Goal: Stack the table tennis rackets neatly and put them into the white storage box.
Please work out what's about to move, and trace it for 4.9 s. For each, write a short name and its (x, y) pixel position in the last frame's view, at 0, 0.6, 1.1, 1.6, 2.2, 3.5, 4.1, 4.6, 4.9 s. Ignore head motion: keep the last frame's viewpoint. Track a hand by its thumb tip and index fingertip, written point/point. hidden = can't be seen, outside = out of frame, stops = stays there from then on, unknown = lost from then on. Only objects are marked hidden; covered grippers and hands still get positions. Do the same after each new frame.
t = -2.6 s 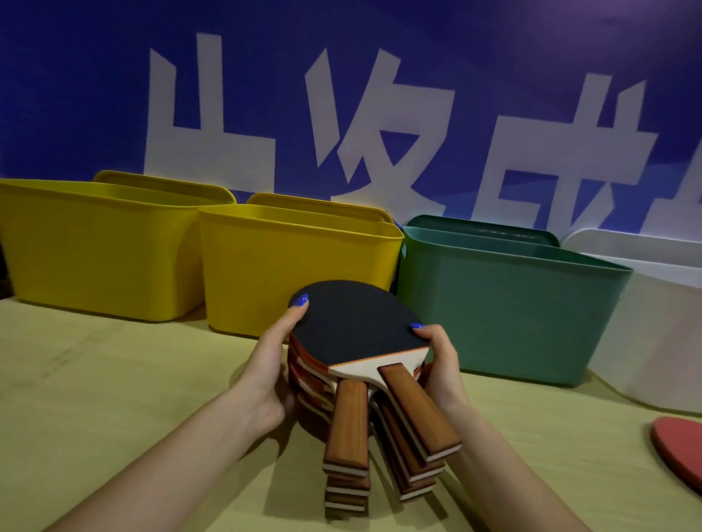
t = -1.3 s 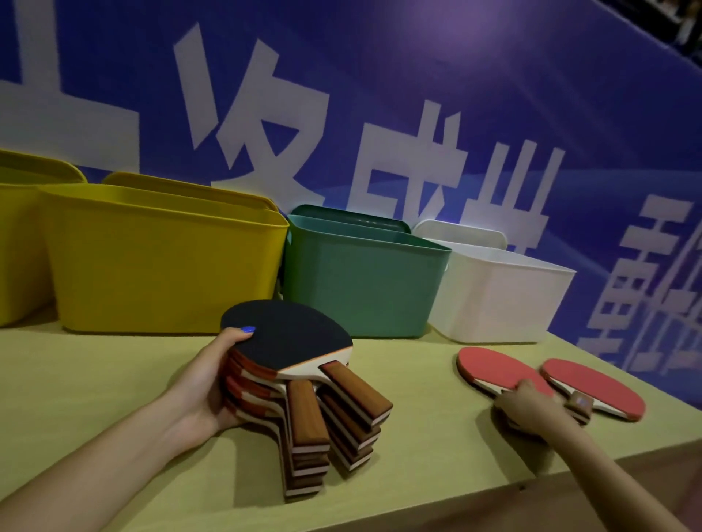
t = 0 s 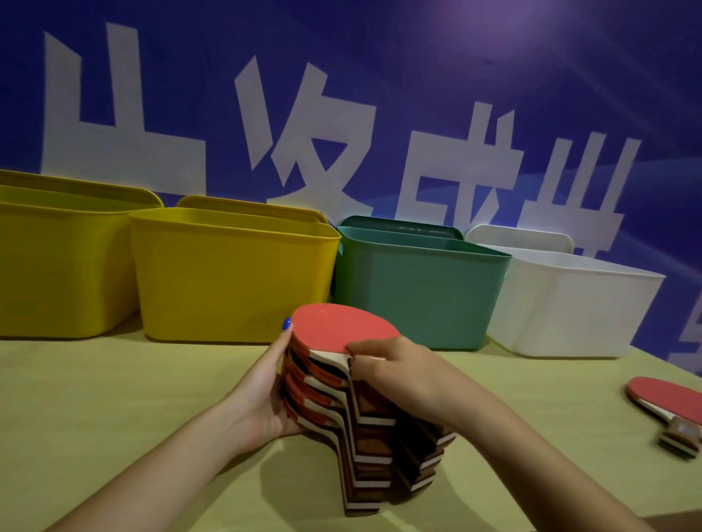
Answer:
red table tennis racket: (346, 332) (351, 340) (355, 341) (352, 345) (351, 344) (353, 346) (342, 356) stops
red table tennis racket: (671, 404) (671, 404) (671, 404) (671, 404) (671, 404) (618, 354) (336, 307) (352, 310) (347, 314)
left hand: (298, 324)/(330, 371) (299, 329)/(320, 368) (297, 327)/(324, 367) (299, 327)/(331, 364) (297, 328)/(333, 359) (307, 326)/(328, 343) (301, 325)/(331, 359) (306, 328)/(326, 347) (303, 331)/(324, 343)
right hand: (348, 357)/(334, 351) (377, 324)/(377, 341) (377, 337)/(374, 344) (379, 339)/(377, 328) (375, 339)/(376, 322) (618, 380)/(615, 369) (392, 353)/(374, 332) (402, 358)/(372, 324) (406, 362)/(377, 329)

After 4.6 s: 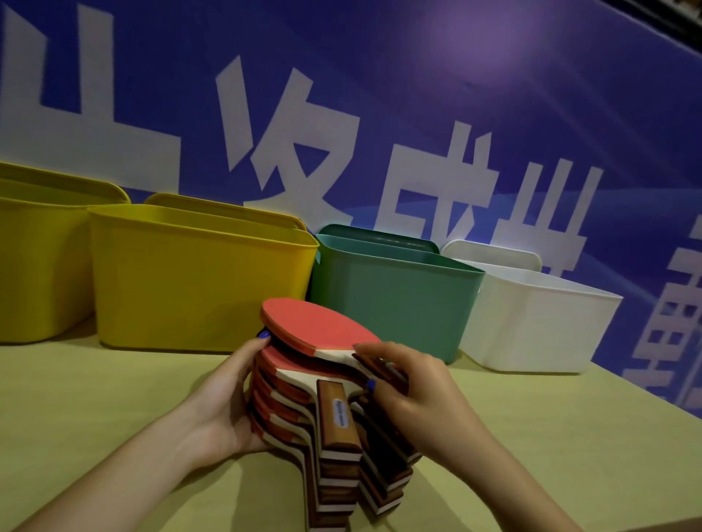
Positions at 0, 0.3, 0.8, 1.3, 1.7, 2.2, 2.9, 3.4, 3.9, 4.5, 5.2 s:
red table tennis racket: (313, 370) (312, 371) (314, 375) (315, 378) (315, 380) (316, 381) (318, 378) (320, 380) (324, 379) (321, 378) (319, 375)
red table tennis racket: (326, 331) (321, 334) (325, 354) (330, 357) (327, 366) (324, 378) (336, 370) (348, 382) (374, 380) (363, 385) (314, 356)
left hand: (278, 339)/(298, 359) (274, 342)/(296, 355) (266, 331)/(290, 357) (269, 334)/(289, 354) (272, 334)/(291, 355) (272, 336)/(289, 357) (275, 336)/(290, 357) (291, 367)/(309, 366) (310, 406)/(289, 333) (288, 341)/(304, 363) (288, 343)/(301, 361)
right hand: (376, 374)/(347, 337) (380, 378)/(351, 342) (374, 410)/(337, 382) (408, 367)/(384, 363) (400, 403)/(376, 393) (372, 439)/(387, 412) (355, 467)/(381, 425) (384, 457)/(388, 411) (400, 439)/(389, 406) (388, 434)/(382, 404) (363, 390)/(344, 432)

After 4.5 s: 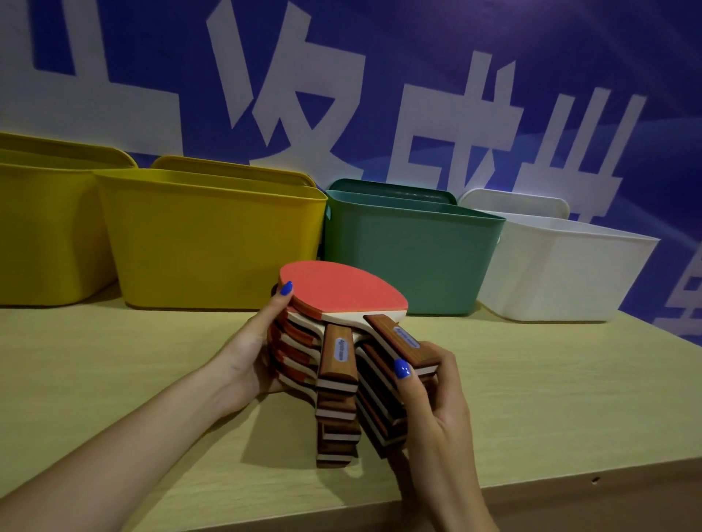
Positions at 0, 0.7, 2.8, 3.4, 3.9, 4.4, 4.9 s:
stack of table tennis rackets: (341, 360) (340, 357) (404, 314) (579, 196) (601, 219) (673, 131) (655, 122)
red table tennis racket: (331, 325) (330, 322) (386, 289) (580, 186) (590, 205) (678, 133) (656, 106)
red table tennis racket: (347, 293) (344, 291) (391, 247) (584, 143) (577, 178) (673, 81) (661, 79)
left hand: (298, 291)/(317, 314) (298, 293)/(313, 312) (341, 252)/(363, 279) (530, 118)/(519, 188) (543, 195)/(572, 215) outside/(604, 118) (596, 102)/(603, 141)
right hand: (398, 373)/(393, 346) (373, 333)/(356, 374) (432, 270)/(460, 291) unknown

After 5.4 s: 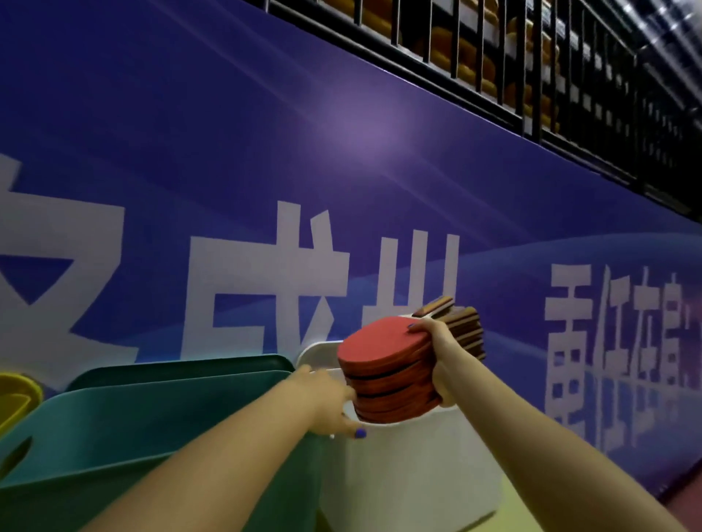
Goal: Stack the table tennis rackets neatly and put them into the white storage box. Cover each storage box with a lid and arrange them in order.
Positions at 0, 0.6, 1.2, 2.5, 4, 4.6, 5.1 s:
stack of table tennis rackets: (397, 375) (383, 404) (390, 420) hidden hidden hidden hidden
red table tennis racket: (388, 340) (364, 389) (386, 415) hidden hidden hidden hidden
left hand: (366, 430)/(362, 395) (362, 438)/(333, 424) (363, 434)/(337, 421) unknown
right hand: (398, 329)/(396, 344) (369, 387)/(395, 387) (393, 397)/(397, 395) outside outside unknown

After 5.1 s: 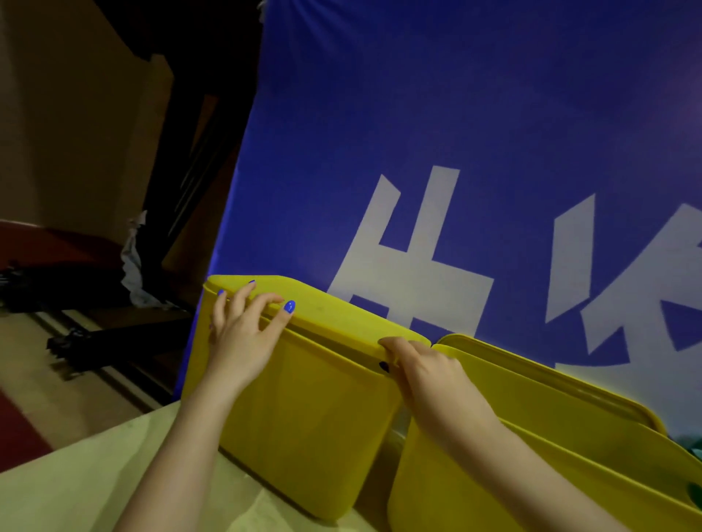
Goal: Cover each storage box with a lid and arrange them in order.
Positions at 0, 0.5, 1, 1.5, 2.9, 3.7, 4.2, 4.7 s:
yellow box lid: (313, 310) (312, 315) (306, 315) (307, 317) (309, 321) (313, 325) stops
yellow storage box: (294, 406) (296, 407) (287, 406) (290, 407) (293, 396) (301, 393) (292, 394) (291, 397)
left hand: (292, 305)/(285, 299) (281, 307)/(276, 302) (276, 305)/(270, 302) (281, 309)/(270, 308) (276, 306)/(264, 312) (286, 291)/(275, 279) (277, 284)/(261, 274) (255, 279)/(249, 284)
right hand: (388, 352)/(373, 331) (381, 368)/(363, 337) (381, 372)/(358, 339) (344, 367)/(365, 372) (356, 319)/(386, 325) (358, 320)/(373, 319) (362, 319)/(380, 318) (383, 325)/(395, 321)

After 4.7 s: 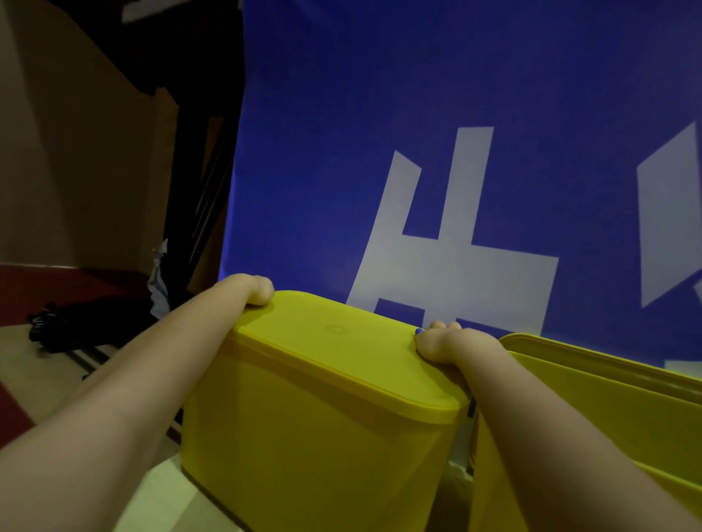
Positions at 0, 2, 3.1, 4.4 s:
yellow box lid: (335, 344) outside hidden (341, 328)
yellow storage box: (316, 437) outside hidden (325, 431)
left hand: (261, 293)/(256, 300) (263, 349)/(237, 356) unknown
right hand: (419, 333)/(434, 324) (588, 475)/(557, 463) unknown

